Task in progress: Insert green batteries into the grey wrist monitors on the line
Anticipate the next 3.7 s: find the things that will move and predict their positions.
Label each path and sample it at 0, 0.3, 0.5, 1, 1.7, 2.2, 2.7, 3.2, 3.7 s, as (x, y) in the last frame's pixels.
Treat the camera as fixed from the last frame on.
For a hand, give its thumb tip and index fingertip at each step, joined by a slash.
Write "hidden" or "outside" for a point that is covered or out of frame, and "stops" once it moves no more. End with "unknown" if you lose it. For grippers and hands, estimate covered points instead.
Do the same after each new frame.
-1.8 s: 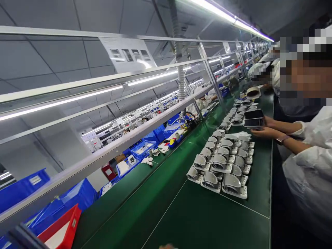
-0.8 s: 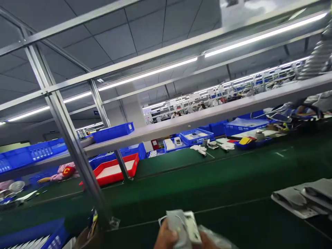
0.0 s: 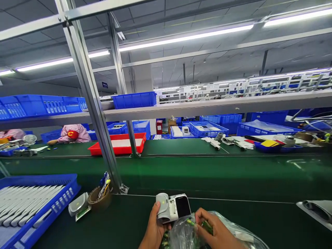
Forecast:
grey wrist monitor: (172, 207) (174, 206) (175, 207) (175, 208) (176, 206) (184, 213) (184, 217) (184, 219) (179, 209)
clear plastic bag of green batteries: (210, 234) (214, 238) (219, 243) (221, 244) outside stops
green batteries: hidden hidden hidden hidden (199, 246) (198, 216) (195, 220) (189, 217) (184, 214)
left hand: (160, 201)/(166, 203) (163, 202)/(167, 203) (164, 201)/(167, 202) (165, 203)/(166, 199) (167, 201)/(168, 200) (179, 213)/(176, 204) (183, 217)/(179, 208) (184, 223)/(180, 210) (172, 205)/(168, 200)
right hand: (194, 226)/(197, 230) outside/(200, 243) (199, 243)/(193, 232) (199, 242)/(192, 234) outside (197, 211)/(193, 213) (193, 219)/(191, 221) (193, 235)/(193, 240) outside

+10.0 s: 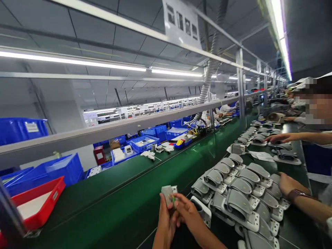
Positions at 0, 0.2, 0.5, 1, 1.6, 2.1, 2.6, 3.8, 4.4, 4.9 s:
grey wrist monitor: hidden (167, 200) (165, 201) (167, 203) (164, 203) (166, 203) (168, 206) (172, 213) (168, 213) (167, 215)
green batteries: (173, 201) (175, 206) (176, 202) (173, 206) (169, 211) (171, 213) (172, 215) (175, 223) (173, 222) (171, 223)
right hand: (173, 201)/(169, 198) (176, 199)/(178, 198) (175, 200)/(176, 196) (171, 212)/(176, 220) (172, 214)/(165, 210) (176, 202)/(175, 203) (176, 208)/(174, 210) outside outside outside

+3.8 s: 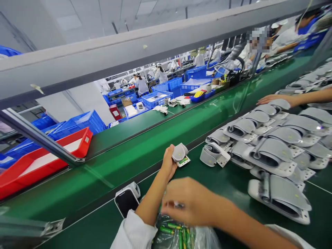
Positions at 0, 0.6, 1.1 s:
right hand: (165, 206)/(170, 206) (173, 242)/(167, 232) (164, 207)/(162, 206)

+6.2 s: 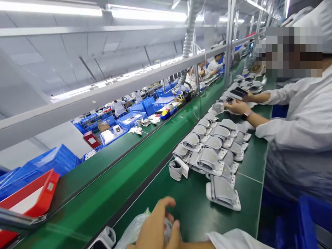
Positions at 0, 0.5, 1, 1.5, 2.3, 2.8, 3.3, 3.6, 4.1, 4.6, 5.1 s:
grey wrist monitor: (178, 169) (163, 181) (145, 186) (137, 189) (142, 190) (144, 187) (144, 186) (144, 187) (144, 186) (145, 184) (143, 182)
green batteries: hidden hidden (154, 190) (155, 183) (153, 185) (155, 184) (155, 184) hidden hidden hidden hidden
left hand: (171, 221)/(168, 202) (164, 182)/(158, 178) (152, 182)/(145, 183) (139, 181)/(138, 180) (146, 183)/(145, 178) (147, 180)/(145, 177) (147, 180)/(145, 176) (147, 180)/(145, 177) (147, 180)/(145, 176) (147, 180)/(145, 176) (150, 183)/(138, 173)

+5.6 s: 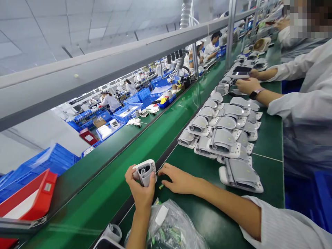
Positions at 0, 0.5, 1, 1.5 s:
grey wrist monitor: (145, 172) (148, 174) (151, 175) (153, 176)
green batteries: (161, 185) (162, 169) (164, 166) (166, 166)
left hand: (151, 173)/(135, 168) (147, 170)/(140, 168) (150, 170)/(144, 168) (153, 171)/(147, 167)
right hand: (164, 182)/(158, 179) (161, 170)/(160, 171) (161, 167)/(158, 164) (162, 164)/(158, 165)

